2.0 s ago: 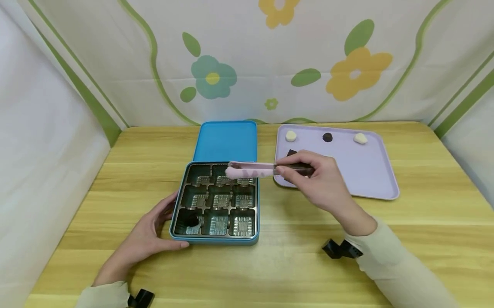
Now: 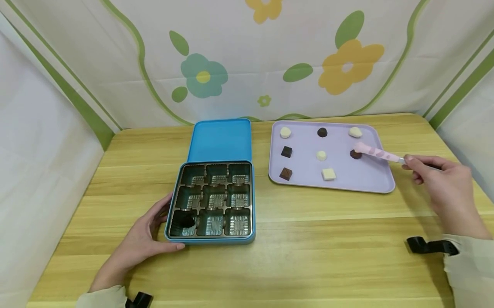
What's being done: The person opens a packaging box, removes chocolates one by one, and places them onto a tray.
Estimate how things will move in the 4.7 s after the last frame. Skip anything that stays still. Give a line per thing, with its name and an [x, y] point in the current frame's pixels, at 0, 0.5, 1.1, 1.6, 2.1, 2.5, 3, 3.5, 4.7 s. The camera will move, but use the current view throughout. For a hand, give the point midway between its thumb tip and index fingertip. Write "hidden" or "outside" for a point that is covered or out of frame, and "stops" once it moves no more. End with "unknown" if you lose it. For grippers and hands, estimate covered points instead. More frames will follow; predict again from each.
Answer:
pink-tipped tongs: [398, 159] [401, 158] [356, 152] [265, 187] [213, 213] [199, 216] [203, 212] [225, 196] [384, 157]
dark round chocolate: [186, 220] [186, 220] [186, 220] [186, 220] [186, 220] [186, 220] [183, 223] [190, 207] [337, 149]
right hand: [406, 158] [412, 156] [368, 153] [273, 187] [212, 214] [194, 222] [199, 213] [231, 194] [397, 154]

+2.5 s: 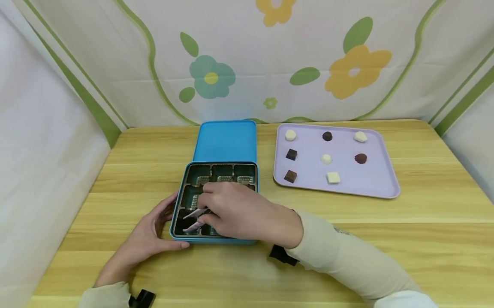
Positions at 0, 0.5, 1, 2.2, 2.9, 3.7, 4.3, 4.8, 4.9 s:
pink-tipped tongs: [204, 216] [208, 212] [230, 197] [389, 162] [409, 176] [408, 169] [399, 173] [413, 178] [413, 177]
dark round chocolate: [189, 222] [188, 221] [195, 206] [343, 153] [361, 175] [356, 169] [356, 168] [367, 176] [367, 176]
right hand: [199, 221] [204, 213] [236, 195] [403, 159] [422, 174] [420, 167] [411, 171] [425, 173] [426, 173]

